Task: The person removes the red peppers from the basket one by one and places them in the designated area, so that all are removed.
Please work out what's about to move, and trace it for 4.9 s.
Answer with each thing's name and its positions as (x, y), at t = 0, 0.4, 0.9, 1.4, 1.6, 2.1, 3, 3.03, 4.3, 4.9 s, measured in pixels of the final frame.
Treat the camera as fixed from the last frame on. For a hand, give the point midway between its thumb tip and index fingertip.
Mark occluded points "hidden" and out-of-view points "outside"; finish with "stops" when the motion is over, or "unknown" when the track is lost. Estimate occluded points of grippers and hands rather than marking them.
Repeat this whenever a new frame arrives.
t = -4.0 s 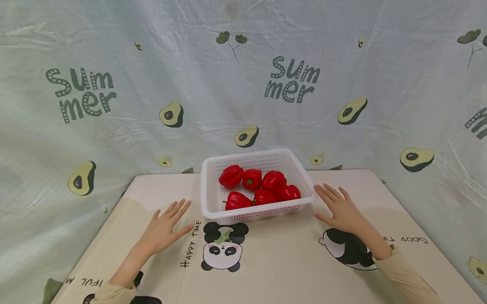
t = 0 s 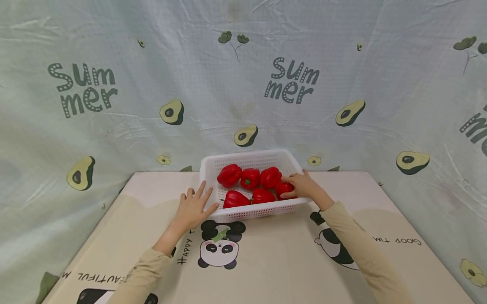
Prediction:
red bell pepper: (285, 189) (286, 189) (287, 185) (290, 182) (291, 182) (295, 183) (314, 181) (314, 181) (324, 176) (321, 178)
right hand: (278, 189) (278, 188) (280, 185) (283, 185) (284, 183) (288, 182) (307, 181) (307, 181) (319, 174) (316, 176)

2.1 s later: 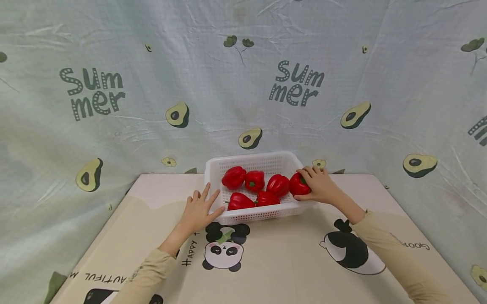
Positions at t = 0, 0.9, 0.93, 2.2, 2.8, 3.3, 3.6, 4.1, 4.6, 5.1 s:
red bell pepper: (300, 185) (318, 183) (319, 183) (329, 178) (326, 181) stops
right hand: (293, 184) (312, 183) (312, 183) (324, 176) (321, 178) (322, 178) (322, 179) (322, 181) stops

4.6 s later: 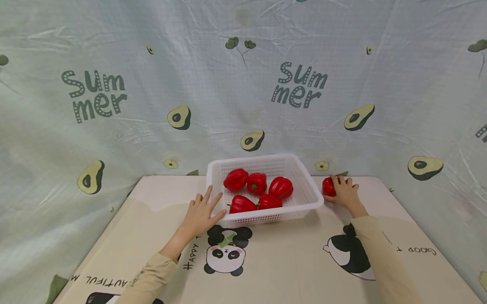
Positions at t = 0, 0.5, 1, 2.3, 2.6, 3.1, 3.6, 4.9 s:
right hand: (324, 186) (324, 186) (324, 187) (306, 188) (297, 190) (281, 193) (266, 197) (262, 200)

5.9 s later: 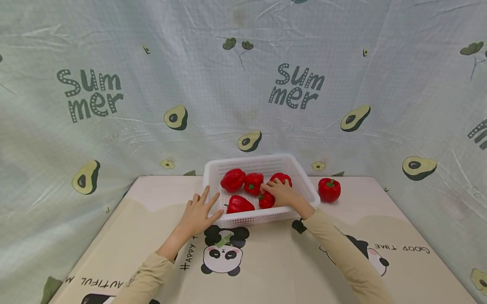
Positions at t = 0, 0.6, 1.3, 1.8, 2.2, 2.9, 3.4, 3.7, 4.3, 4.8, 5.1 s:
red bell pepper: (266, 199) (269, 196) (271, 195) (272, 195) (274, 194) (285, 187) (301, 186) (317, 185) (342, 188) (354, 186) (356, 185)
right hand: (260, 201) (262, 198) (263, 194) (266, 194) (268, 194) (278, 186) (292, 185) (309, 187) (336, 189) (350, 186) (351, 184)

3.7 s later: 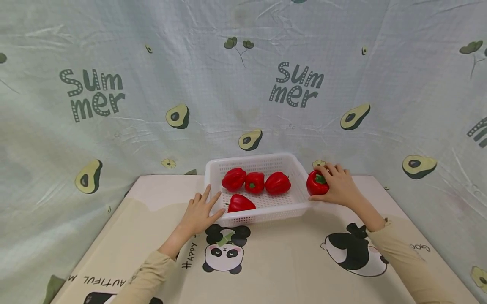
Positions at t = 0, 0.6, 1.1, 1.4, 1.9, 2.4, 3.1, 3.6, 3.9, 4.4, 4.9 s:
red bell pepper: (317, 183) (342, 186) (355, 184) (356, 183) (354, 182) (352, 182) (350, 187) stops
right hand: (310, 184) (337, 186) (351, 184) (352, 182) (350, 181) (348, 180) (346, 185) (345, 188) stops

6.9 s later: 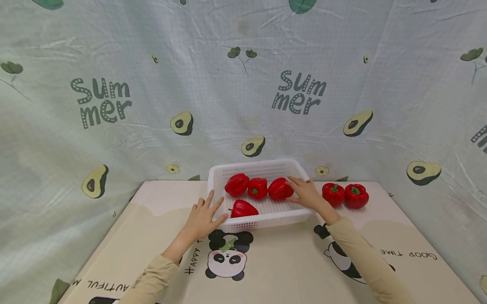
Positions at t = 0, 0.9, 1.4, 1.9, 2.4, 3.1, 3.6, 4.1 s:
red bell pepper: (280, 189) (282, 191) (281, 193) (282, 195) (285, 191) (295, 189) (308, 190) (321, 194)
right hand: (283, 191) (281, 192) (281, 193) (282, 195) (285, 191) (295, 189) (306, 190) (316, 194)

